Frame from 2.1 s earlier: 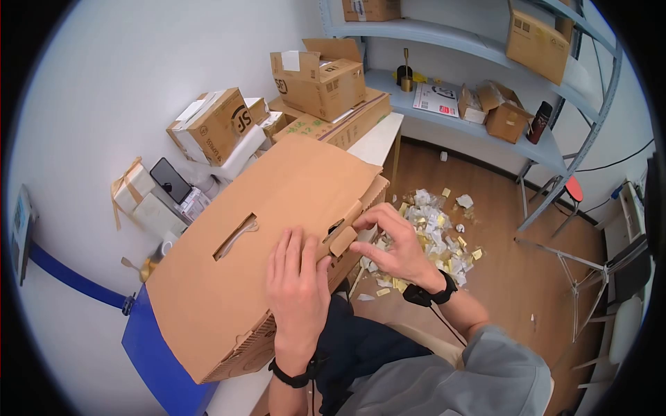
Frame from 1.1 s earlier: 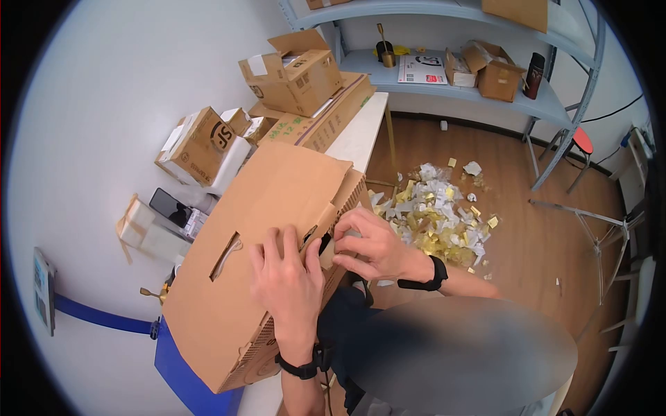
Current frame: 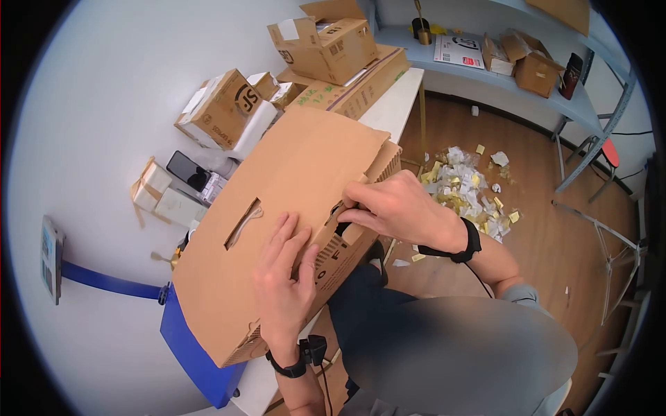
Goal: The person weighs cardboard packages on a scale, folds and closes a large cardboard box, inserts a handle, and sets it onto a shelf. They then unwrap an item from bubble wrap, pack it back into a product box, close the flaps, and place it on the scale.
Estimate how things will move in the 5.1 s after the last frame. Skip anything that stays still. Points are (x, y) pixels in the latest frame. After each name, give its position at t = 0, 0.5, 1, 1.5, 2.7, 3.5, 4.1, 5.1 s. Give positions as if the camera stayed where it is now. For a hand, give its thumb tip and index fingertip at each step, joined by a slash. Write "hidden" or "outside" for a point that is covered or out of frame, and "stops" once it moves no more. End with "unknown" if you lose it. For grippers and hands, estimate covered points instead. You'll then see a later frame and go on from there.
left hand: (310, 247)/(307, 231) (314, 244)/(310, 227) (314, 241)/(307, 223) (312, 239)/(307, 225) (318, 233)/(309, 235) (316, 231)/(308, 234) (328, 237)/(319, 230) (343, 209)/(343, 180)
right hand: (347, 220)/(356, 206) (352, 248)/(345, 233) (331, 253)/(339, 229) (328, 252)/(341, 231) (327, 250)/(338, 235) (330, 251)/(336, 233) (357, 233)/(362, 218) (356, 208)/(380, 159)

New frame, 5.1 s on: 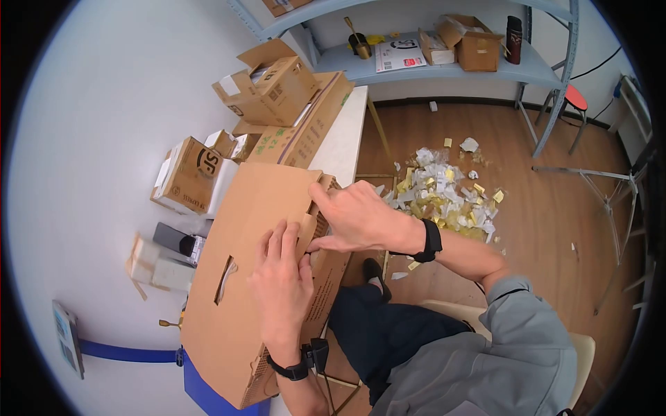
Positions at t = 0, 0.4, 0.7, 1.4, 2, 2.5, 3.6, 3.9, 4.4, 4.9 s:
left hand: (301, 252)/(292, 227) (296, 255)/(291, 235) (298, 250)/(291, 232) (303, 245)/(294, 236) (300, 239)/(293, 229) (298, 236)/(293, 232) (302, 243)/(311, 223) (307, 241)/(311, 231) (300, 252)/(308, 231) (293, 250)/(291, 234)
right hand: (315, 246)/(325, 196) (318, 247)/(322, 212) (317, 243)/(322, 216) (320, 235)/(313, 211) (321, 237)/(316, 216) (335, 235)/(311, 231) (331, 235)/(322, 235) (331, 235)/(328, 234) (330, 234)/(319, 234) (314, 227)/(307, 213)

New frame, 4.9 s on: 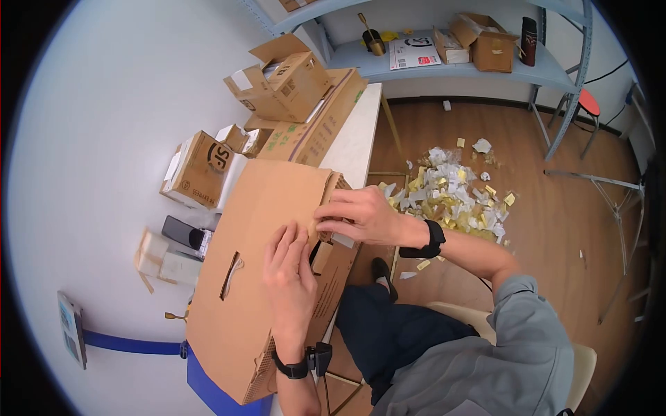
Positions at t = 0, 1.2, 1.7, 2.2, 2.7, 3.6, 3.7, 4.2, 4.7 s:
large brown Studio Flash cardboard box: (267, 276) (253, 279) (252, 280) (249, 279) stops
left hand: (303, 249)/(300, 233) (313, 267)/(298, 262) (311, 267)/(298, 262) (309, 268)/(298, 263) (288, 266)/(275, 257) (279, 267)/(241, 255) (296, 273)/(243, 255) (301, 276)/(245, 254) (304, 280)/(248, 256)
right hand: (325, 226)/(318, 212) (327, 253)/(308, 241) (327, 250)/(311, 240) (328, 253)/(313, 237) (325, 249)/(309, 240) (322, 247)/(307, 240) (325, 245)/(308, 241) (328, 246)/(306, 242) (319, 251)/(305, 241)

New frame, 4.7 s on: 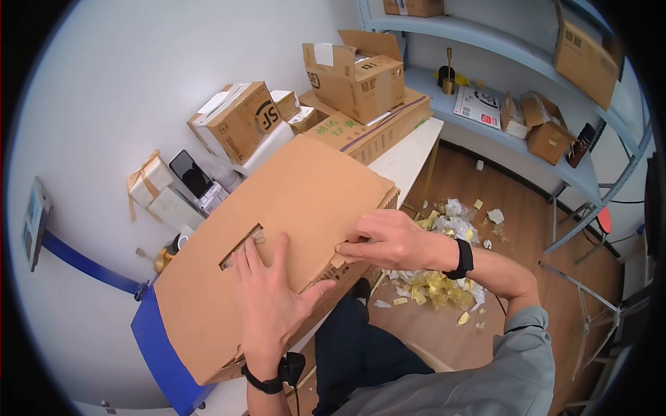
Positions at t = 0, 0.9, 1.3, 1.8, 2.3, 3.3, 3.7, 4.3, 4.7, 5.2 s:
large brown Studio Flash cardboard box: (273, 257) (269, 251) (274, 258) (273, 259) (274, 258) (254, 238) (238, 223) (222, 258) (193, 331) (167, 331)
left hand: (328, 284)/(279, 237) (294, 318)/(237, 268) (293, 313)/(243, 272) (291, 313)/(246, 279) (293, 311)/(250, 277) (231, 367)/(191, 366) (192, 401)/(194, 365) outside/(243, 403) outside (226, 399)/(223, 394)
right hand: (358, 262)/(351, 247) (323, 250)/(316, 228) (250, 248)/(244, 239) (246, 236)/(240, 228) (235, 243)/(230, 232) (190, 235)/(193, 223) (134, 220)/(139, 210) (71, 320)/(74, 305) (92, 373)/(92, 369) (89, 345)/(92, 353)

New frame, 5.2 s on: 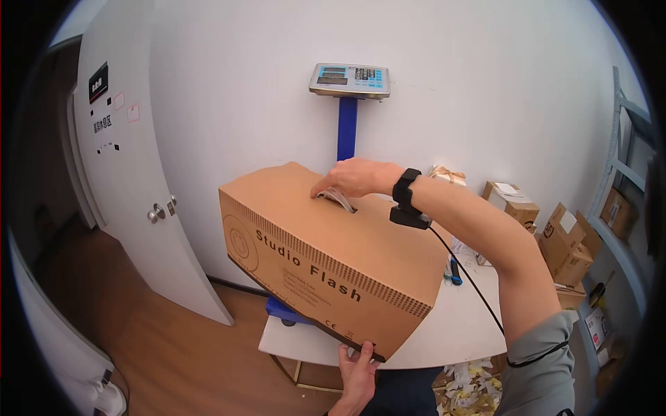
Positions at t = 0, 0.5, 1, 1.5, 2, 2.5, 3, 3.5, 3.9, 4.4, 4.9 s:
left hand: (369, 344)/(357, 338) (381, 334)/(380, 335) (387, 321)/(393, 324) (407, 368)/(410, 362) (381, 342)/(370, 354) (384, 341)/(372, 354) (377, 367)/(366, 375) unknown
right hand: (330, 189)/(313, 193) (333, 210)/(339, 205) (404, 222)/(400, 216) (502, 340)/(510, 323) (505, 320)/(515, 308) (504, 320)/(512, 309) (508, 343)/(517, 331) outside outside outside outside

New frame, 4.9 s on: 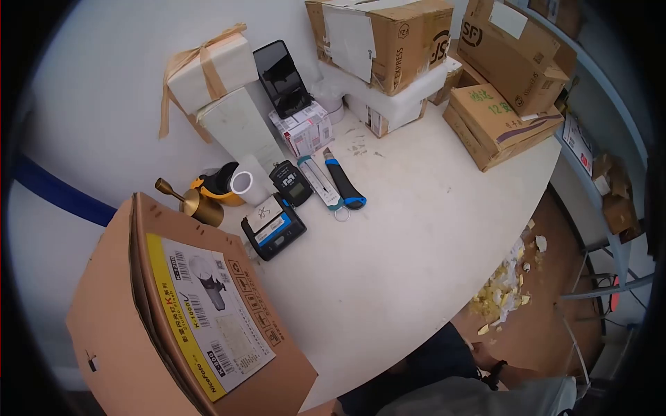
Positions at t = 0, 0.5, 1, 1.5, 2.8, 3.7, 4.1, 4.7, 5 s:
cream plastic chair: (409, 365) (400, 360) (406, 357) (403, 358) outside (348, 412) stops
left hand: (283, 357)/(295, 357) (289, 349)/(300, 346) (291, 354)/(301, 349) (290, 370)/(298, 363) outside outside outside outside outside
right hand: (461, 352)/(459, 345) (461, 347)/(460, 339) (470, 342)/(468, 340) (495, 351)/(495, 347) (550, 341)/(548, 340) (501, 368)/(499, 369) (492, 368)/(489, 369) (407, 408)/(405, 396) (426, 406)/(420, 398)

